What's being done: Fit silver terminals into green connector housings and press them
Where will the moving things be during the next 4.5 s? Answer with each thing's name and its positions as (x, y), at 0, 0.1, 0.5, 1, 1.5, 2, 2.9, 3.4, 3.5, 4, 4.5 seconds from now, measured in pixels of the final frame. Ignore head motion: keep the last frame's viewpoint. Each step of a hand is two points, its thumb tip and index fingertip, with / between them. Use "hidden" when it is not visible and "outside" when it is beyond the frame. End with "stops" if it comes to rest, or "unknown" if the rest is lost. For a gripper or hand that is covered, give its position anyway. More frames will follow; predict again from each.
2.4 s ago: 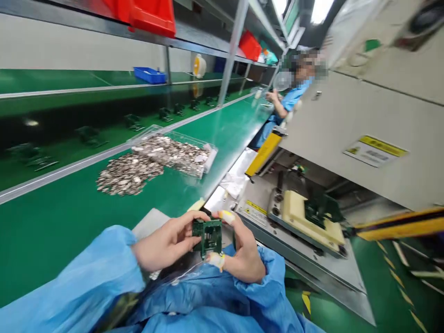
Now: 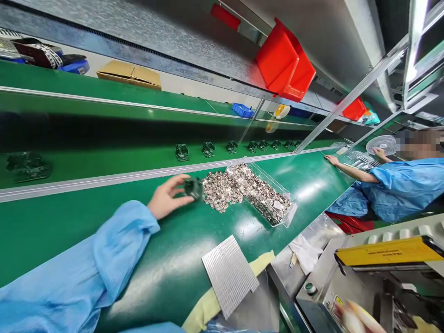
green connector housing: (193, 188) (155, 164) (145, 151) (154, 148) stops
green connector housing: (28, 166) (28, 166) (28, 166) (21, 155) (138, 184) (175, 228) (230, 263) (229, 268) (229, 268) (227, 268) (234, 283)
small silver terminal: hidden hidden hidden hidden (231, 226) (236, 239) (236, 273) (233, 273) (232, 273) (232, 272) (240, 288)
left hand: (193, 196)/(191, 177) (161, 169)/(149, 156) (146, 152)/(135, 140) (47, 154)/outside (146, 185)/(139, 173) (173, 253)/(170, 200) (236, 278)/(231, 250) (229, 268)/(231, 252) (229, 268)/(230, 253) (227, 268)/(227, 254) (230, 286)/(234, 268)

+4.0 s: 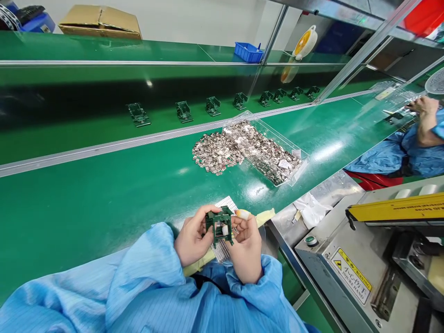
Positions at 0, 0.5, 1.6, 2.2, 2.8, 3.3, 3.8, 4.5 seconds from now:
green connector housing: (219, 226) (227, 239) (250, 210) (247, 208) (253, 219) (254, 222) (269, 252) outside
small silver terminal: (225, 229) (233, 242) hidden hidden hidden hidden hidden hidden
left hand: (219, 226)/(220, 214) (223, 241)/(228, 226) (249, 216)/(250, 200) (248, 213)/(247, 198) (248, 223)/(252, 208) (248, 225)/(255, 213) (269, 259)/(268, 235) outside
right hand: (221, 229)/(235, 214) (230, 239)/(241, 229) (242, 247)/(236, 255) (262, 252)/(262, 253) (257, 230)/(256, 223) (254, 227)/(253, 223) (265, 271)/(286, 233) unknown

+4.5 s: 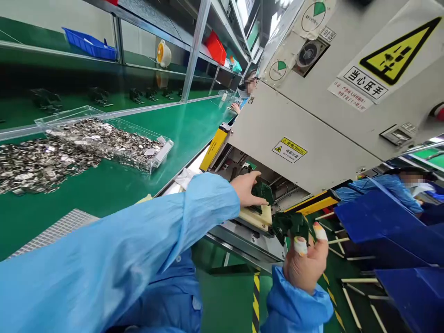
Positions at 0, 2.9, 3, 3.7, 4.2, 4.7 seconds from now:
green connector housing: (262, 191) outside stops
small silver terminal: hidden hidden hidden (73, 188) outside (1, 257)
right hand: (297, 230)/(314, 221) (94, 154)/(101, 151) (86, 155)/(97, 153) (62, 181)/(76, 175) outside/(12, 229) outside/(13, 262)

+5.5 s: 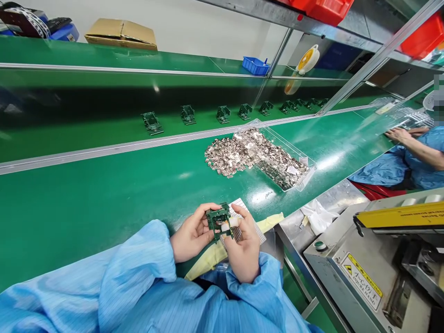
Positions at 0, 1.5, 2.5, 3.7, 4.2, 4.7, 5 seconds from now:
green connector housing: (220, 222) (245, 234) (258, 215) (262, 222) (260, 223) (321, 285) outside
left hand: (220, 231)/(221, 211) (252, 237)/(244, 220) (264, 222)/(255, 204) (255, 223)/(260, 211) (263, 229)/(260, 213) (332, 292)/(319, 268) (367, 316)/(368, 285)
right hand: (224, 230)/(222, 227) (265, 255)/(263, 249) (249, 254)/(246, 252) (261, 225)/(261, 221) (275, 239)/(287, 219) (310, 302)/(345, 277) outside

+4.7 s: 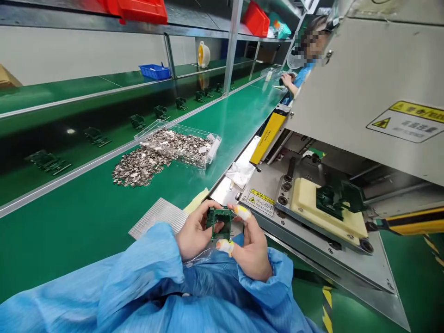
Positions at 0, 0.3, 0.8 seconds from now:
green connector housing: (338, 200) (338, 200) (345, 193)
green connector housing: (221, 224) (270, 237) (404, 237)
left hand: (228, 223)/(222, 212) (248, 224)/(250, 202) (360, 211)/(344, 174)
right hand: (216, 242)/(232, 207) (269, 256)/(292, 224) (415, 246)/outside

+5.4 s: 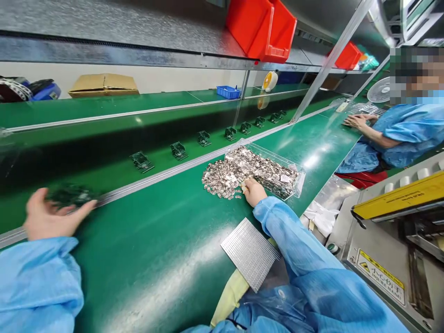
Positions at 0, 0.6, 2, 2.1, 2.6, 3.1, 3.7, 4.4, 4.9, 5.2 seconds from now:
green connector housing: hidden (167, 218) (249, 254) (249, 254) (248, 259) (252, 267) (263, 237) (266, 234) (265, 235) (267, 239)
small silver terminal: hidden (239, 188) (254, 259) (254, 259) (254, 261) (258, 269) hidden hidden hidden hidden
right hand: (245, 189)/(242, 188) (242, 190)/(243, 190) (254, 260)/(262, 251) (252, 261)/(261, 251) (249, 260)/(259, 246) (256, 268)/(262, 257) (287, 267)/(278, 264) (266, 270)/(263, 280) (294, 271)/(295, 273) (291, 258)/(286, 253)

